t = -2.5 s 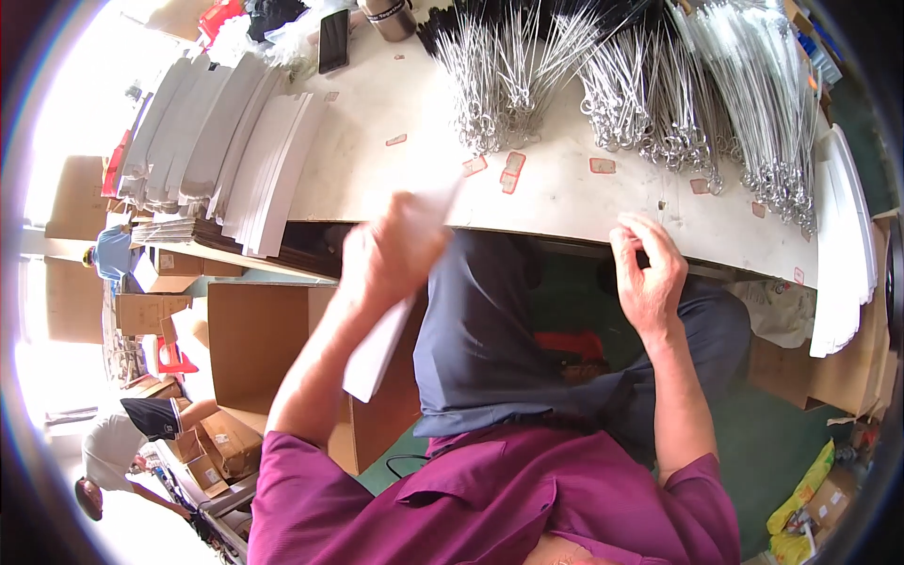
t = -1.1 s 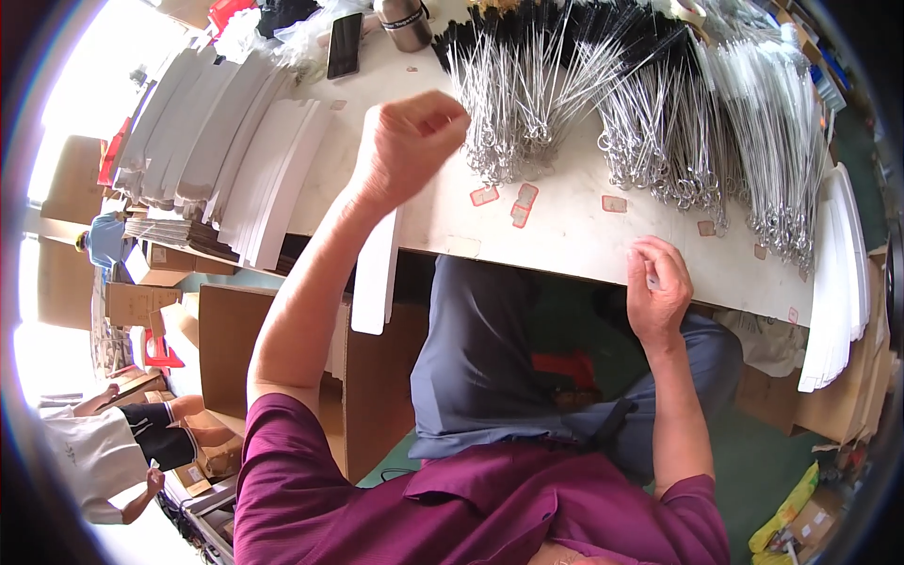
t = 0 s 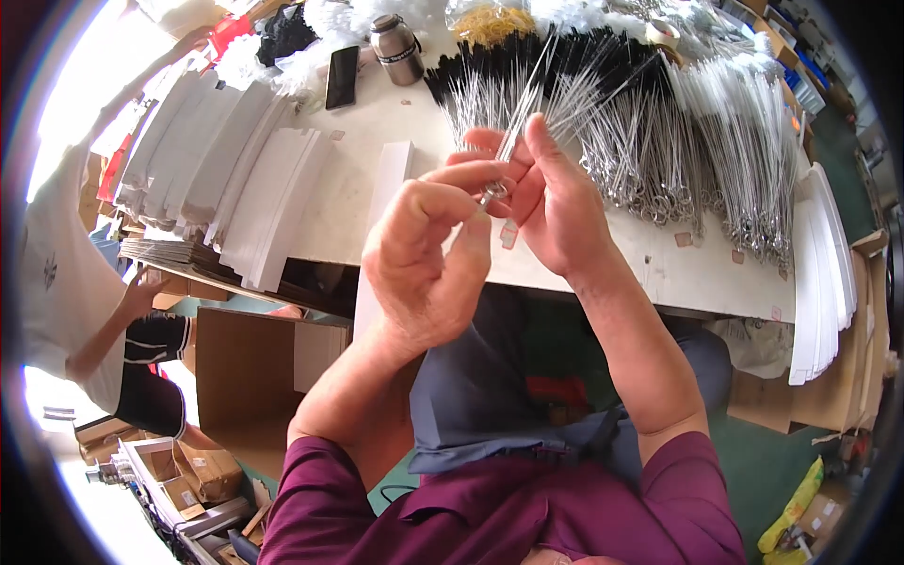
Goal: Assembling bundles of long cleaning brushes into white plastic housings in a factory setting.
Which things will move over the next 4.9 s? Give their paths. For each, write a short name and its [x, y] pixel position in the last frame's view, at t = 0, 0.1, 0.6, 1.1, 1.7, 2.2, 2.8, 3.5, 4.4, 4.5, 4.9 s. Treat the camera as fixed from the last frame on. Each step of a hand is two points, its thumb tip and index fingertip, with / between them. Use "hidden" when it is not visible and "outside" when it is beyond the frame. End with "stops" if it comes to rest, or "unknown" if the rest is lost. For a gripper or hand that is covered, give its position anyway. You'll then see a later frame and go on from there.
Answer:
black-bristled brush set on ring: [520, 120] [536, 137] [608, 147] [654, 197] [687, 222] [729, 247] [752, 263] [750, 260] [745, 249] [728, 222] [693, 189]
thin white-tipped brush set on ring: hidden hidden hidden hidden hidden hidden [688, 179] [688, 179] [696, 147] [704, 143] [736, 130]
left hand: [474, 212]/[476, 209] [486, 236]/[495, 239] [495, 254]/[505, 264] [556, 259]/[560, 268] [599, 303]/[599, 307] [643, 339]/[645, 341] [686, 250]/[678, 238] [675, 250]/[673, 246] [726, 178]/[720, 175] [728, 167]/[721, 165] [759, 78]/[755, 84]
right hand: [540, 114]/[471, 130] [558, 128]/[505, 134] [600, 157]/[574, 169] [661, 205]/[644, 203] [696, 212]/[683, 213] [748, 243]/[728, 232] [763, 259]/[749, 257] [761, 262]/[747, 257] [758, 252]/[742, 249] [744, 227]/[728, 225] [712, 175]/[697, 172]

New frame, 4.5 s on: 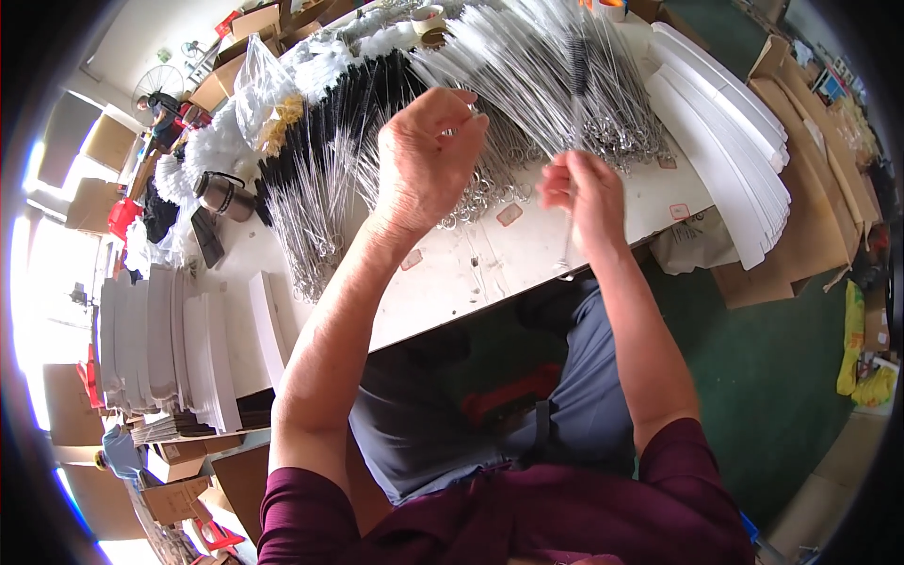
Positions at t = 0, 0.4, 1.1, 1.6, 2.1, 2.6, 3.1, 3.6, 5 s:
long white cardboard box: [270, 346] [270, 346] [270, 346] [270, 346] [270, 346] [270, 346] [284, 357] [271, 359] [353, 381]
black-bristled brush set on ring: [576, 153] [528, 142] [454, 180] [438, 284] [442, 314] [471, 326] [470, 332] [432, 406] hidden
thin white-tipped brush set on ring: [459, 113] [444, 88] [386, 223] [428, 302] [441, 318] [473, 325] [473, 331] [432, 407] hidden
left hand: [478, 123]/[470, 128] [366, 41]/[379, 46] [194, 134]/[232, 142] [321, 225]/[328, 232] [346, 254]/[345, 259] [317, 323]/[293, 314] [290, 365]/[287, 356] [279, 344]/[280, 324] [415, 415]/[395, 367]
right hand: [574, 153]/[557, 163] [523, 123]/[509, 130] [448, 163]/[433, 197] [450, 295]/[441, 317] [455, 327]/[450, 343] [478, 332]/[479, 351] [477, 339]/[481, 357] [447, 418]/[456, 423] [459, 399]/[462, 368]

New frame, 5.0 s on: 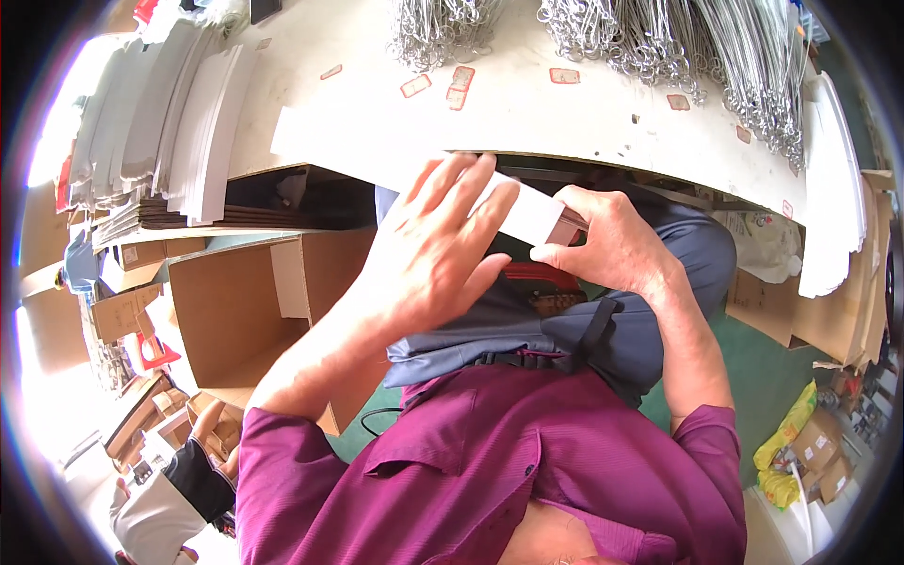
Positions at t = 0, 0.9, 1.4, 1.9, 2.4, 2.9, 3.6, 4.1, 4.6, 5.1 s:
long white cardboard box: [431, 181] [460, 251] [457, 252] [461, 257] [461, 253] [468, 259] [461, 265] stops
left hand: [491, 254]/[512, 181] [505, 253]/[502, 207] [503, 248]/[494, 209] [514, 254]/[501, 214] [517, 252]/[509, 187] [524, 263]/[530, 197] [525, 254]/[513, 197] [520, 260]/[511, 208] stops
right hand: [543, 254]/[557, 220] [574, 180]/[572, 175] [582, 208]/[574, 193] [544, 204]/[551, 187] [563, 225]/[551, 209] [557, 226]/[546, 215] [528, 225]/[529, 219] [534, 220]/[535, 223] [539, 222]/[538, 230] [522, 244]/[529, 209]

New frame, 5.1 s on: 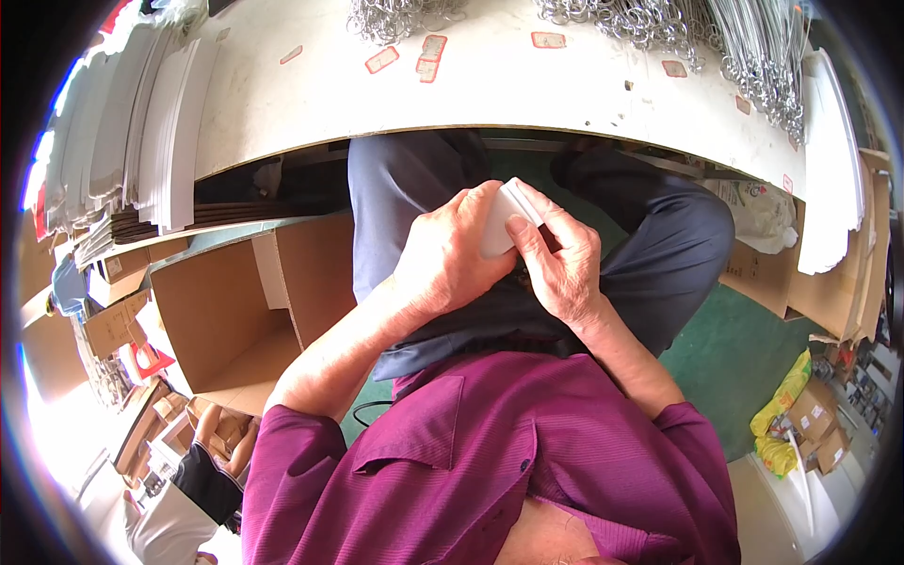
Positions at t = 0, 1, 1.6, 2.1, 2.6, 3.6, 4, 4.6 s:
long white cardboard box: [449, 258] [208, 143] [193, 110] stops
long white cardboard box: hidden hidden hidden [829, 170] [829, 170] [828, 175] [828, 178] [555, 133]
left hand: [508, 240]/[496, 185] [250, 130]/[239, 130] [202, 104]/[189, 81] [347, 95]/[341, 71] [348, 96]/[347, 73] [351, 91]/[350, 70] [349, 94]/[346, 73] [554, 184]/[593, 95]
right hand: [511, 222]/[517, 184] [591, 93]/[589, 84] [666, 124]/[670, 115] [795, 229]/[818, 228] [798, 227]/[824, 226] [802, 238]/[830, 235] [820, 232]/[838, 239] [633, 192]/[645, 128]

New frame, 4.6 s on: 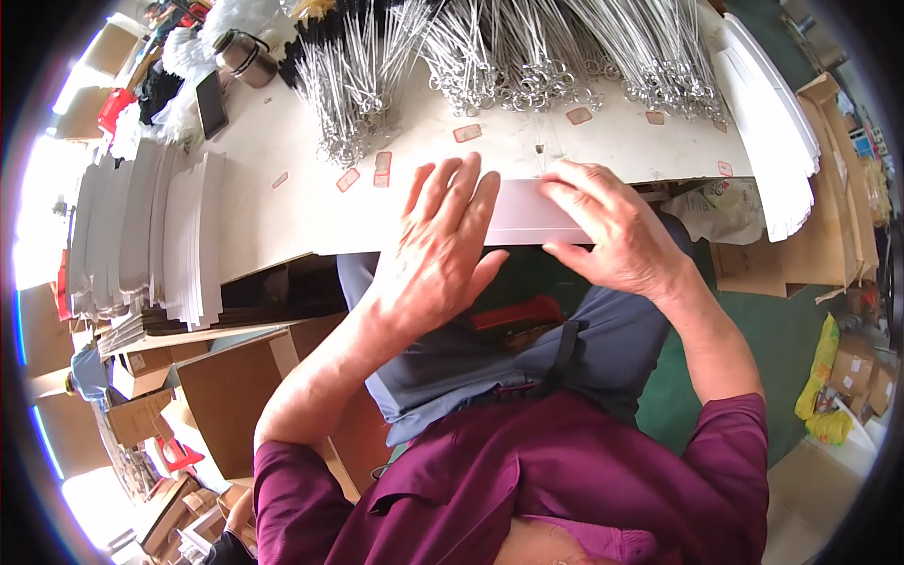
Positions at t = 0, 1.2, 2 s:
long white cardboard box: [473, 215] [419, 217] [413, 225]
left hand: [491, 253]/[494, 175] [460, 221]/[463, 167] [455, 227]/[455, 184]
right hand: [561, 240]/[548, 184] [520, 193]/[523, 187] [519, 215]/[519, 158]

